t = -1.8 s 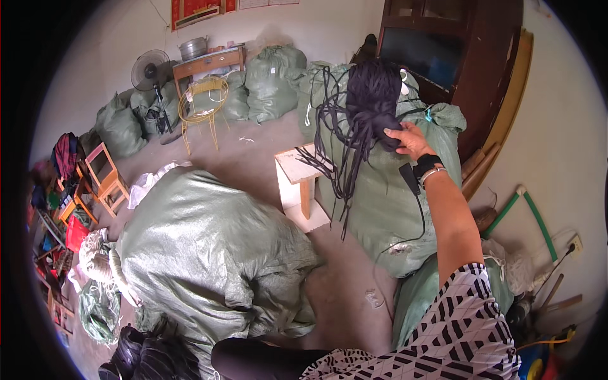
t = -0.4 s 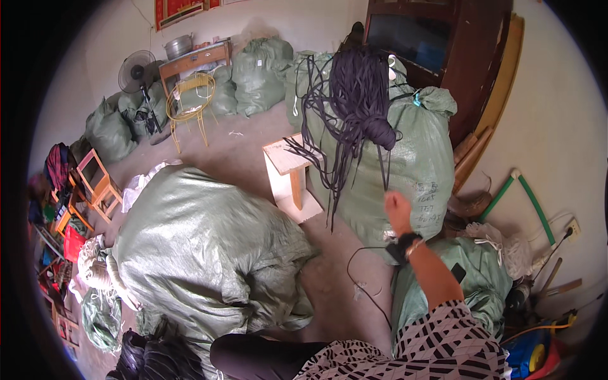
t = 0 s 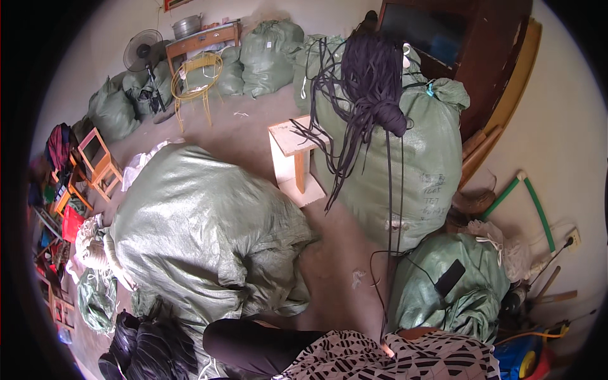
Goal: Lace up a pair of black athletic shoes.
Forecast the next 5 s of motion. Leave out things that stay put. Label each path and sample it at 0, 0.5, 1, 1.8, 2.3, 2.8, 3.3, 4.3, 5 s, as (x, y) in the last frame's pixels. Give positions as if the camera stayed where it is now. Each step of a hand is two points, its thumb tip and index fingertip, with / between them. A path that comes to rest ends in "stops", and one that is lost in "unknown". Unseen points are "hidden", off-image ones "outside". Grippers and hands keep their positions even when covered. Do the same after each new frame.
black shoelace: (394, 233) (358, 267) (278, 329) outside outside hidden hidden hidden hidden
left hand: (171, 377)/(172, 369) outside outside outside outside outside outside outside outside
right hand: (386, 336)/(387, 334) (382, 343)/(381, 340) (237, 306)/(240, 310) outside outside outside outside outside outside

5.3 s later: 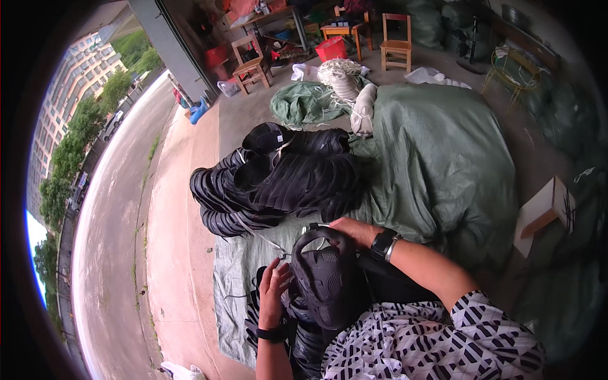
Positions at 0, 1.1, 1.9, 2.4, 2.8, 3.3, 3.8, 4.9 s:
black athletic shoe upper: (326, 275) (319, 247) (307, 253) (313, 232) (329, 204) (323, 243) (338, 274) (350, 273)
black shoelace: hidden (322, 269) (349, 248) (360, 258) (367, 272) (359, 266) (353, 261) (373, 213)
left hand: (286, 275)/(282, 261) (298, 269)/(295, 260) (268, 238)/(270, 226) (320, 263)/(320, 247) (315, 283)/(310, 271) (287, 250)/(302, 242) (312, 262)/(298, 252) (357, 284)/(337, 248)
right hand: (322, 238)/(326, 240) (341, 239)/(344, 240) (334, 227)/(336, 231) (332, 226)/(330, 229) (362, 188)/(356, 190) (338, 196)/(335, 202) (337, 235)/(339, 238) (386, 193)/(384, 200)

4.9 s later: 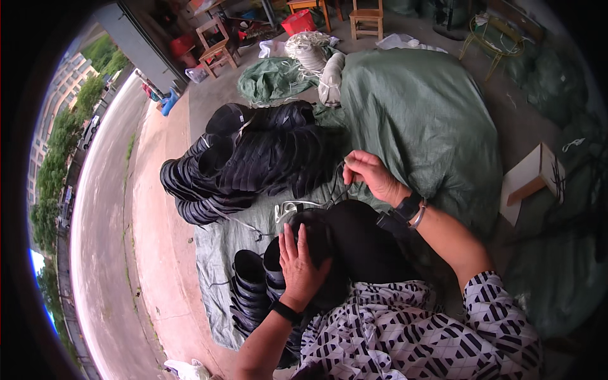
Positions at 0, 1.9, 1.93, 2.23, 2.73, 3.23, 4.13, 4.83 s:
black athletic shoe upper: (315, 252) (306, 243) (306, 243) (306, 243) (306, 243) (306, 243) (307, 255) (307, 255)
black shoelace: (336, 185) (378, 228) (379, 229) (381, 230) (354, 248) (350, 278) (356, 291) (361, 300)
left hand: (329, 261)/(302, 225) (278, 288)/(277, 293) (276, 291)/(275, 296) (262, 299)/(263, 302) (328, 281)/(327, 275) (339, 281)/(338, 281) (311, 264)/(301, 265) (320, 268)/(301, 262)
right hand: (349, 162)/(348, 170) (441, 185)/(446, 189) (445, 184)/(450, 187) (466, 167)/(471, 172) (364, 210)/(356, 203) (356, 273)/(353, 272) (331, 250)/(332, 249) (336, 261)/(339, 258)

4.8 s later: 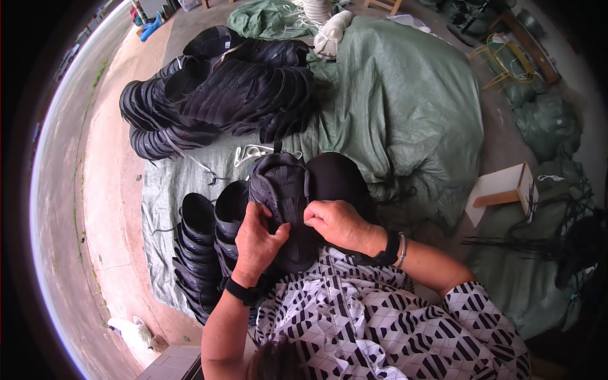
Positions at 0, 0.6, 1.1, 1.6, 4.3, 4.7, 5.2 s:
black athletic shoe upper: (283, 209) (279, 209) (284, 205) (284, 201) (280, 208) (284, 207) (279, 195)
black shoelace: (331, 271) (329, 273) (330, 276) (326, 273) (325, 277) (326, 272) (305, 263)
left hand: (286, 227)/(265, 216) (280, 228)/(264, 218) (275, 243)/(283, 234) (283, 228)/(279, 231) (294, 221)/(292, 220) (296, 215)/(295, 215) (294, 227)/(294, 218)
right hand: (307, 221)/(311, 218) (293, 224)/(295, 226) (297, 225)/(301, 224) (301, 227)/(301, 223) (311, 228)/(314, 228) (312, 224)/(317, 224) (304, 230)/(299, 234)

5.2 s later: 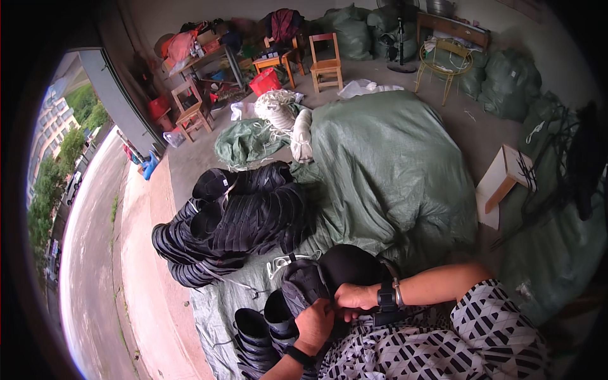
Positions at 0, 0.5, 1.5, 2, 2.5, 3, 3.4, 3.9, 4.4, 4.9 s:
black athletic shoe upper: (309, 290) (308, 286) (316, 299) (315, 296) (318, 302) (310, 296) (315, 299) (314, 298) (312, 296) (312, 293)
black shoelace: (348, 332) (325, 306) (314, 289) (337, 301) (305, 291) (362, 263) (345, 280) (356, 297) (346, 300) (331, 302)
left hand: (329, 309)/(327, 303) (312, 292)/(314, 287) (305, 281)/(303, 273) (331, 300)/(325, 302) (296, 265)/(293, 266) (299, 310)/(297, 302) (308, 320)/(308, 316) (321, 316)/(317, 322) (322, 315)/(317, 319) (318, 315)/(300, 301)
right hand: (339, 309)/(336, 313) (344, 304)/(338, 298) (340, 305)/(338, 298) (344, 300)/(342, 296) (340, 301)/(332, 292) (395, 181)/(387, 187) (350, 241)/(351, 253) (311, 282)/(311, 289) (320, 301)/(333, 308) (321, 303)/(329, 312)

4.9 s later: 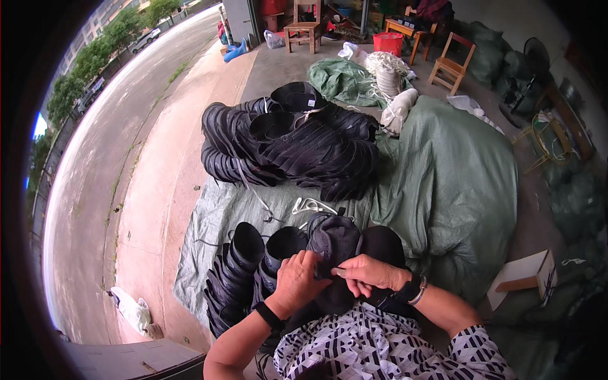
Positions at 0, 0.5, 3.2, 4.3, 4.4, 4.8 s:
black shoelace: (347, 275) (335, 274) (475, 210) (345, 265) (349, 267) (352, 271)
left hand: (326, 280)/(320, 257) (328, 281)/(323, 268) (372, 255)/(373, 258) (326, 288)/(318, 283) (330, 287)/(320, 281) (332, 288)/(319, 277)
right hand: (338, 271)/(337, 284) (336, 273)/(330, 267) unknown

